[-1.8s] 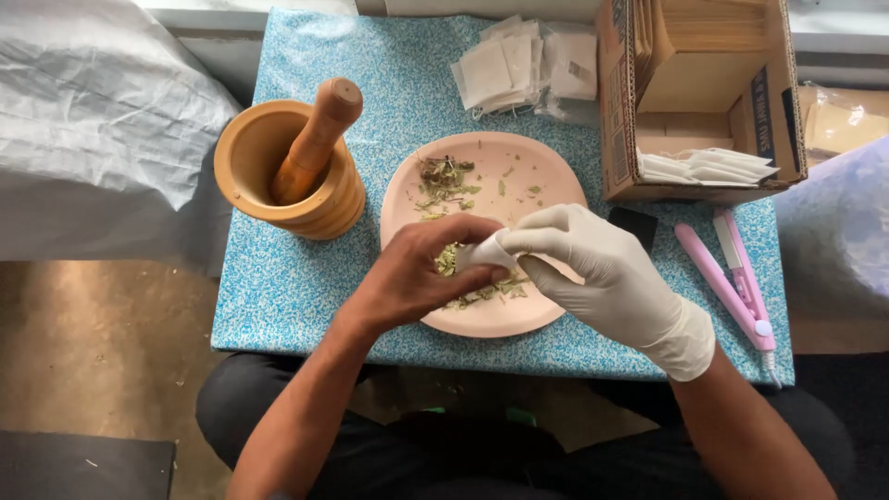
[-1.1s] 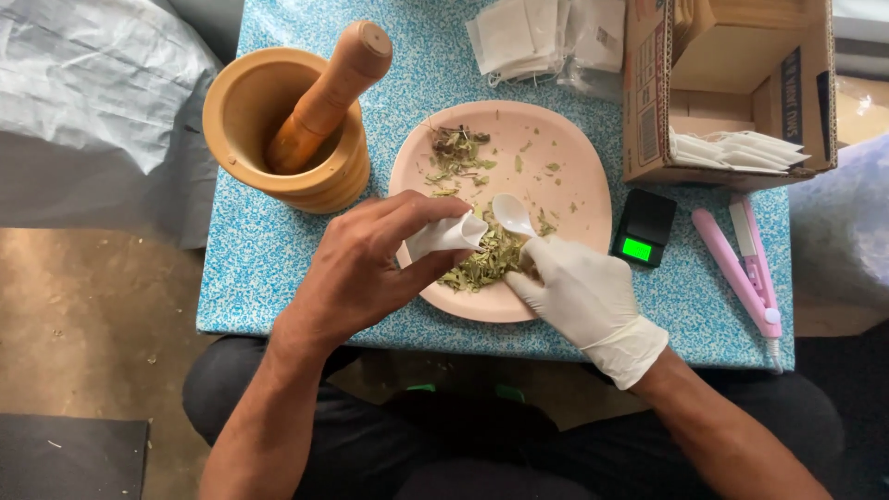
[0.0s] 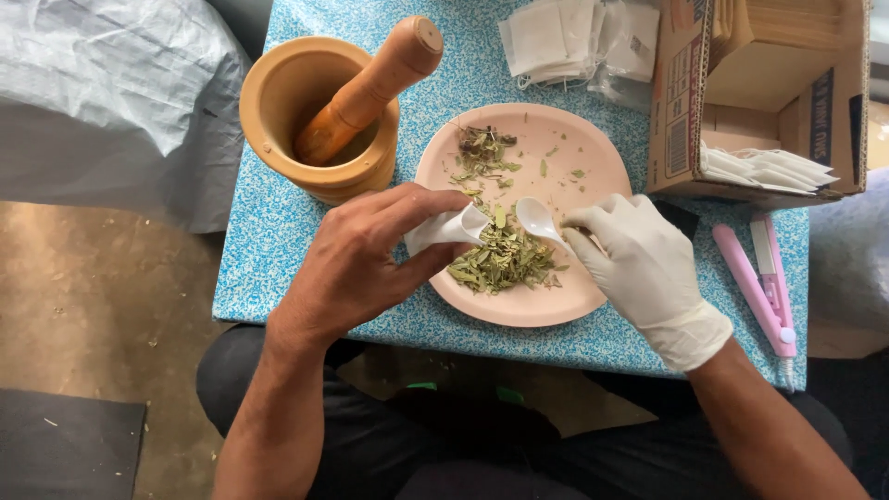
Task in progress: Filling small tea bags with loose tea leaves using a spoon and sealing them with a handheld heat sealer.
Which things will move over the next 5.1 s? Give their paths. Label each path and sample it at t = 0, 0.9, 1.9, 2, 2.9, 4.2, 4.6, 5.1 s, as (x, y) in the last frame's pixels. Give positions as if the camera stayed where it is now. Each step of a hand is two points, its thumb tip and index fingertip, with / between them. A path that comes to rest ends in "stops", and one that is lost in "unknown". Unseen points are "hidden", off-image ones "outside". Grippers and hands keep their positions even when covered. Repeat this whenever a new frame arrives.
white plastic spoon: (550, 232) (550, 232) (550, 232) (550, 232) (610, 245) (577, 261) (631, 241) (583, 255)
right hand: (566, 227)/(572, 227) (492, 232)/(501, 230) (559, 246)/(593, 236) (558, 262)/(592, 247) (650, 259)/(633, 236) (614, 272)/(597, 252) (668, 248)/(660, 241) (610, 263)/(600, 250)

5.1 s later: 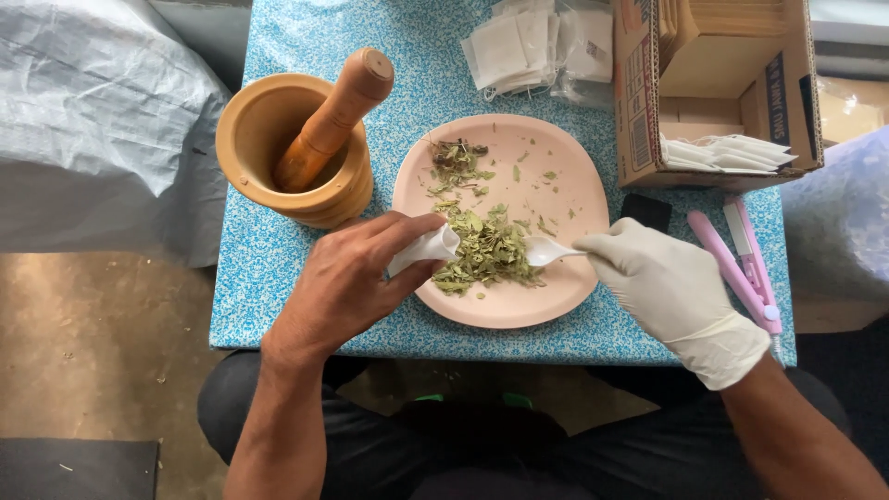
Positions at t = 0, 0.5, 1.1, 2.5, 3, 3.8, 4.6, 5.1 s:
small white tea bag: (426, 249) (433, 253) (437, 254) (434, 250) (435, 252) (419, 247) (408, 243) (406, 240)
white plastic spoon: (558, 251) (543, 243) (555, 234) (555, 253) (557, 249) (562, 222) (492, 263) (492, 201)
left hand: (439, 263)/(440, 219) (446, 270)/(447, 227) (450, 271)/(453, 226) (451, 263)/(448, 221) (450, 267)/(449, 223) (435, 260)/(434, 216) (427, 257)/(423, 212) (425, 255)/(420, 209)
right hand: (587, 257)/(578, 245) (566, 249)/(555, 238) (580, 239)/(566, 227) (585, 257)/(579, 243) (595, 249)/(582, 238) (598, 235)/(590, 208) (522, 281)/(509, 256) (527, 213)/(507, 194)

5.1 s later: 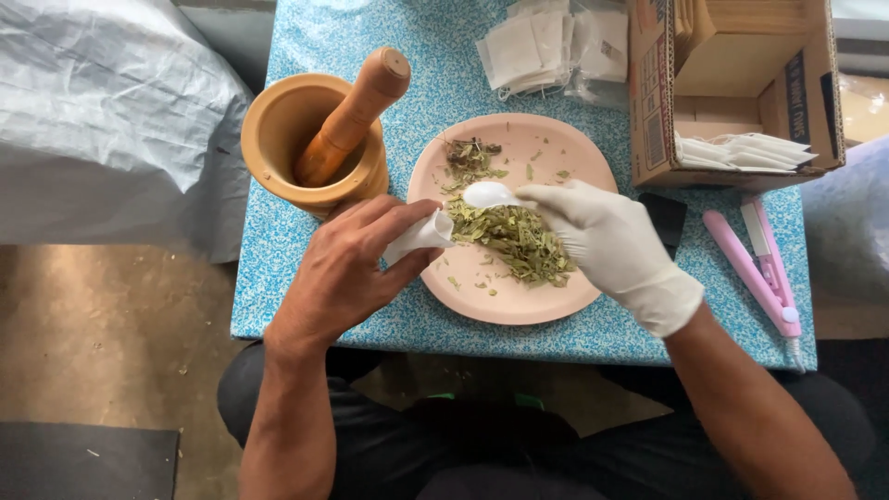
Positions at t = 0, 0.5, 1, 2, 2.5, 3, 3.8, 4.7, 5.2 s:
white plastic spoon: (506, 199) (531, 236) (543, 226) (533, 189) (577, 217) (604, 229) (600, 252) (590, 217) (573, 233)
right hand: (540, 211)/(520, 192) (571, 250)/(546, 232) (567, 239)/(554, 223) (577, 209)/(559, 190) (615, 238)/(593, 218) (642, 245)/(625, 221) (619, 251)/(606, 253) (615, 236)/(611, 213) (598, 247)/(597, 239)

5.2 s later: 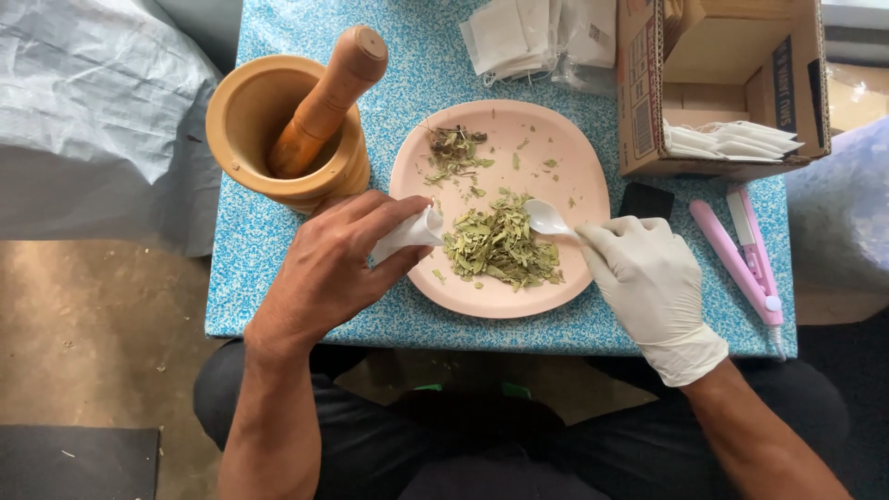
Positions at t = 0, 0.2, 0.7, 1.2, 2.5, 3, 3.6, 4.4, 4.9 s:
white plastic spoon: (560, 226) (550, 224) (548, 228) (545, 232) (545, 232) (545, 232) (545, 232) (545, 232) (573, 211)
pile of green tea leaves: (501, 243) (501, 243) (490, 242) (500, 243) (474, 246) (489, 244) (503, 243) stops
right hand: (585, 238)/(584, 230) (565, 243)/(556, 225) (512, 243)/(510, 236) (531, 231)/(527, 224) (485, 255)/(475, 245) (508, 250)/(510, 245) (549, 209)/(555, 206) (572, 237)/(592, 224) (592, 208)/(614, 217)

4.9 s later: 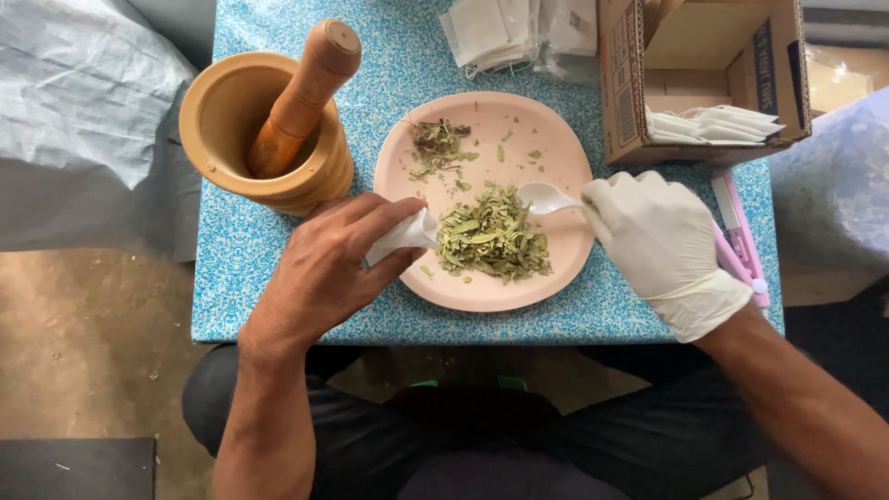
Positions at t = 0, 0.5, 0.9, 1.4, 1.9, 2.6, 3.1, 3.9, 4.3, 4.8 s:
small white tea bag: (406, 236) (408, 236) (410, 236) (429, 243) (448, 250) (428, 239) (433, 244) (427, 244) stops
white plastic spoon: (558, 201) (599, 212) (543, 235) (561, 214) (550, 225) (551, 232) stops
left hand: (421, 251)/(420, 202) (423, 252)/(424, 207) (426, 251)/(428, 204) (441, 260)/(442, 212) (458, 270)/(466, 220) (438, 259)/(444, 205) (445, 259)/(449, 207) (437, 261)/(445, 208) (438, 262)/(442, 209) (431, 264)/(436, 211)
right hand: (579, 199)/(602, 207) (640, 188)/(639, 203) (560, 235)/(558, 227) (584, 216)/(576, 207) (585, 221)/(571, 213) (575, 234)/(574, 223) (571, 238)/(573, 223) (530, 205)/(536, 201) (533, 190)/(529, 182) (452, 122)/(456, 125)

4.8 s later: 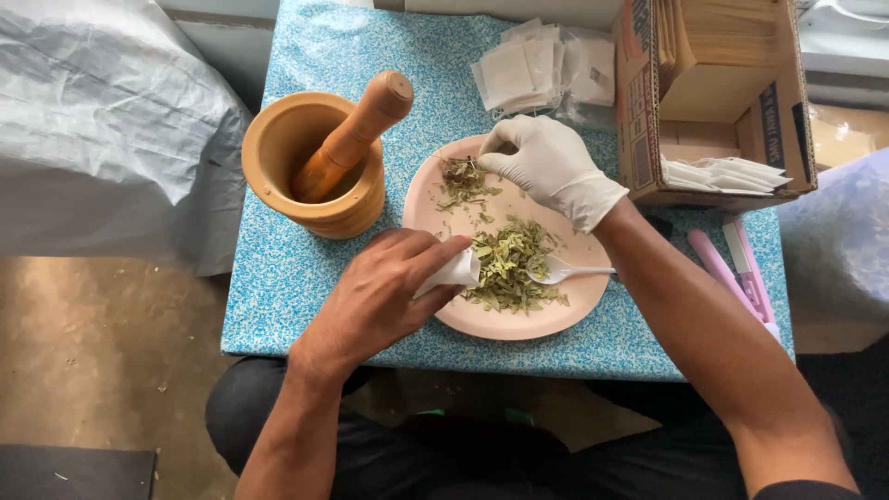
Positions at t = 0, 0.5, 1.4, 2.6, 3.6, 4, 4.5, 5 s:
small white tea bag: (450, 271) (448, 271) (451, 270) (475, 279) (492, 282) (488, 278) (482, 295) (473, 288)
white plastic spoon: (568, 269) (568, 269) (595, 223) (585, 258) (543, 264) (532, 255) (537, 261) (557, 249)
pile of green tea leaves: (510, 265) (510, 265) (510, 265) (522, 269) (526, 281) stops
left hand: (458, 289)/(467, 240) (458, 288)/(466, 240) (461, 290)/(468, 240) (487, 296)/(494, 249) (499, 303)/(510, 241) (498, 304)/(515, 229) (510, 294)/(517, 315) (508, 298)/(522, 272)
right hand: (482, 160)/(484, 162) (577, 207)/(580, 204) (606, 220)/(627, 222) (608, 254)/(598, 247) (587, 237)/(578, 251) (594, 227)/(587, 250) (596, 230)/(560, 240) (595, 231)/(569, 229)

